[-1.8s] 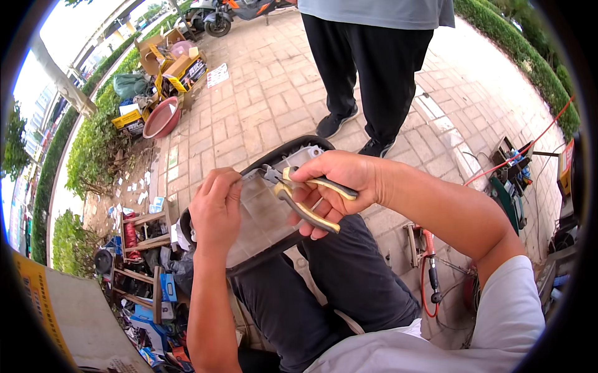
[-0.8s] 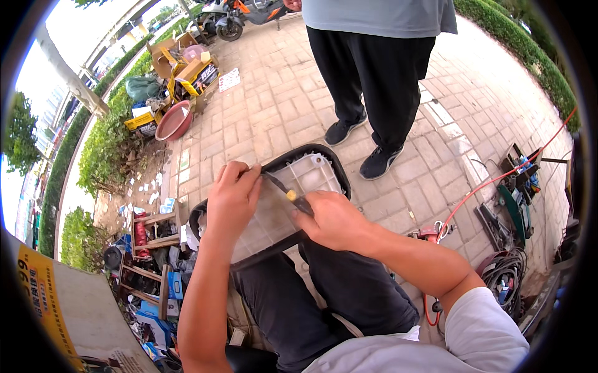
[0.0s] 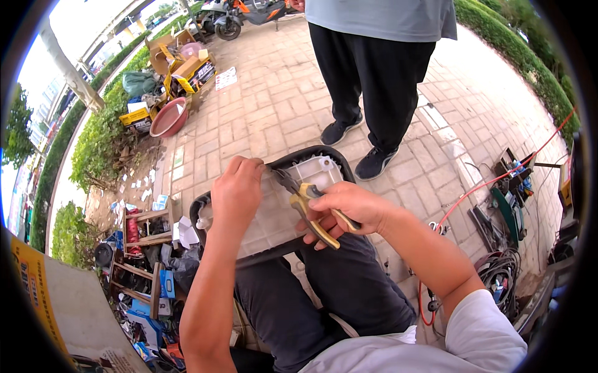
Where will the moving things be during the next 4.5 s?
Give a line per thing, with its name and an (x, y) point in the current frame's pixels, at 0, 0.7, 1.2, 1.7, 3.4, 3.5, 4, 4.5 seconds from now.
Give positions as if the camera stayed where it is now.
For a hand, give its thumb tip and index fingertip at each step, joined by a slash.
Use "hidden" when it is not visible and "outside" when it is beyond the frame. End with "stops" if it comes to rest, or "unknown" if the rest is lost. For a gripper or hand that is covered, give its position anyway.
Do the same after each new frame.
black padded scooter seat with white plastic base: (272, 209) (245, 217) (265, 205) (257, 213) (262, 212) stops
pliers with yellow and black handles: (306, 200) (401, 243) (391, 256) stops
screwdriver with dark green handle: hidden (383, 284) (359, 262) (281, 190) (279, 192) (276, 194) (281, 188) (278, 175)
left hand: (260, 167)/(258, 165) (214, 182)/(215, 173) (247, 174)/(244, 173) (245, 170)/(240, 168) (246, 166)/(242, 166) (247, 168)/(244, 166) stops
right hand: (310, 203)/(306, 217) (385, 260)/(393, 255) (391, 273)/(394, 271) (302, 207)/(303, 201) (291, 211)/(285, 194) (290, 204)/(284, 190) (291, 195)/(289, 187) (296, 176)/(292, 171)

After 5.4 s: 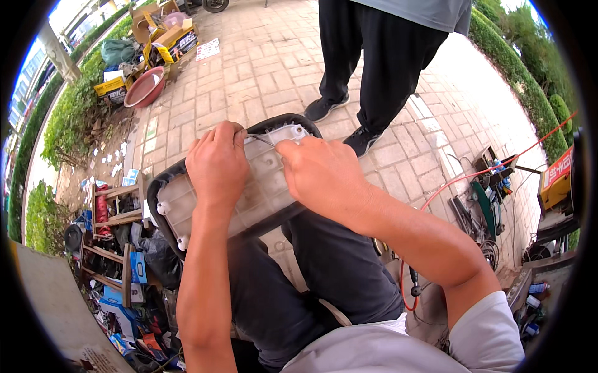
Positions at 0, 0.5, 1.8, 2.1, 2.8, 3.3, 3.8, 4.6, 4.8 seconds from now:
screwdriver with dark green handle: (276, 146) (275, 149) (275, 154) (276, 152) (280, 144) (273, 156) (291, 153) (281, 143) (277, 140)
right hand: (295, 166)/(293, 159) (293, 172)/(288, 162) (285, 162)/(283, 153) (287, 158)/(282, 151) (290, 147)/(282, 141) (282, 165)/(281, 158) (300, 166)/(296, 155) (295, 150)/(285, 142) (288, 148)/(280, 140)

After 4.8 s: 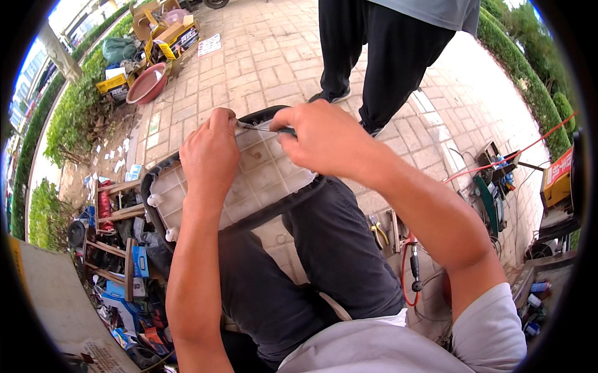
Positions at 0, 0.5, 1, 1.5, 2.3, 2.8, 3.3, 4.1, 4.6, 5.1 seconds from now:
screwdriver with dark green handle: (277, 131) (269, 144) (285, 129) (278, 133) (272, 137) (278, 143) (280, 128) (276, 138) (280, 126) (275, 140)
left hand: (233, 117)/(228, 118) (233, 118)/(228, 118) (244, 128)/(241, 122) (240, 121)/(232, 122) (236, 118)/(228, 120) (247, 128)/(241, 117) (240, 125)/(234, 127) (238, 125)/(232, 126) (238, 122)/(233, 123) (244, 127)/(240, 121)
right hand: (287, 138)/(279, 131) (284, 164)/(277, 150) (306, 134)/(291, 129) (300, 145)/(293, 137) (292, 155)/(287, 145) (291, 162)/(282, 147) (290, 134)/(287, 129) (285, 153)/(281, 141) (288, 133)/(283, 126) (291, 157)/(282, 141)

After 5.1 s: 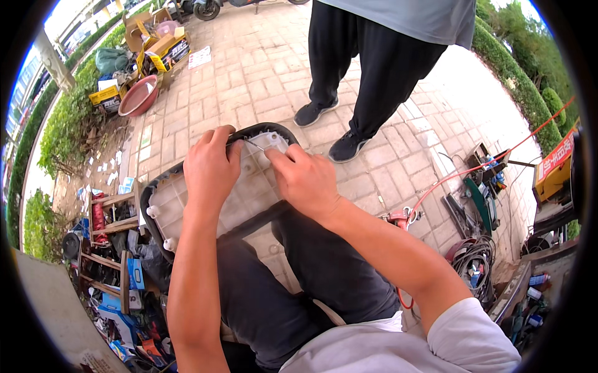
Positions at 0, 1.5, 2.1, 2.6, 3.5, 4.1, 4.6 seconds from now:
screwdriver with dark green handle: (264, 152) (265, 146) (272, 152) (282, 148) (264, 151) (280, 146) (270, 136)
left hand: (235, 141)/(231, 134) (234, 134)/(228, 137) (235, 132)/(229, 135) (249, 145)/(246, 139) (232, 133)/(226, 136) (246, 135)/(243, 134) (244, 132)/(238, 133)
right hand: (281, 169)/(271, 154) (281, 163)/(276, 156) (286, 170)/(277, 157) (287, 156)/(281, 151) (277, 173)/(273, 160) (290, 159)/(285, 149) (290, 142)/(283, 140)

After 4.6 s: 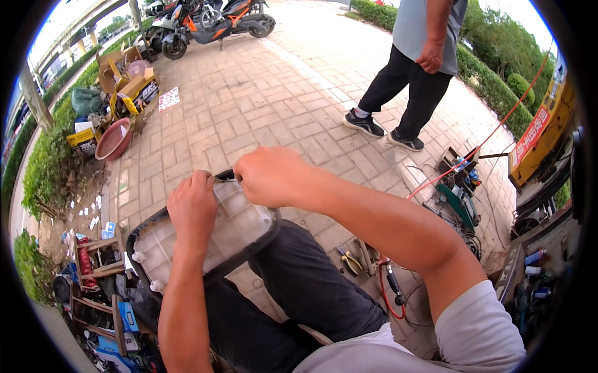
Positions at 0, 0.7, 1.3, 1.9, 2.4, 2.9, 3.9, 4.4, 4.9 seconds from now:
black padded scooter seat with white plastic base: (206, 233) (203, 237) (209, 231) (218, 216) (225, 206) (201, 229) (211, 224) (215, 224) (213, 230)
screwdriver with dark green handle: (235, 180) (239, 192) (246, 191) (477, 174) (533, 209) (313, 196) (269, 170) (260, 171) (258, 181)
right hand: (253, 184)/(247, 182) (252, 204)/(252, 202) (262, 208)/(258, 198) (476, 186)/(475, 186) (526, 211)/(525, 212) (323, 207)/(318, 192) (280, 178)/(275, 169) (276, 177)/(271, 175) (270, 193)/(271, 192)

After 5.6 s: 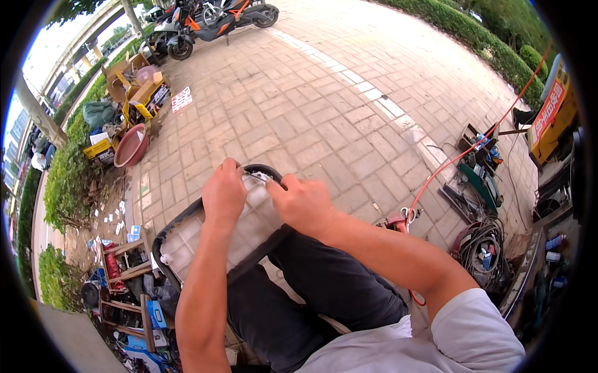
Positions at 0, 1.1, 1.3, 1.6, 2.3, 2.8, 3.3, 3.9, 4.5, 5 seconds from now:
screwdriver with dark green handle: (265, 182) (266, 174) (266, 177) (266, 184) (289, 178) (281, 163) (266, 170) (266, 177) (269, 175) (259, 168)
right hand: (282, 196)/(273, 187) (281, 182)/(279, 180) (281, 188)/(278, 187) (278, 197)/(275, 192) (296, 186)/(293, 177) (287, 166)/(285, 160) (278, 182)/(281, 181) (276, 194)/(278, 193) (283, 193)/(282, 188) (278, 185)/(277, 182)

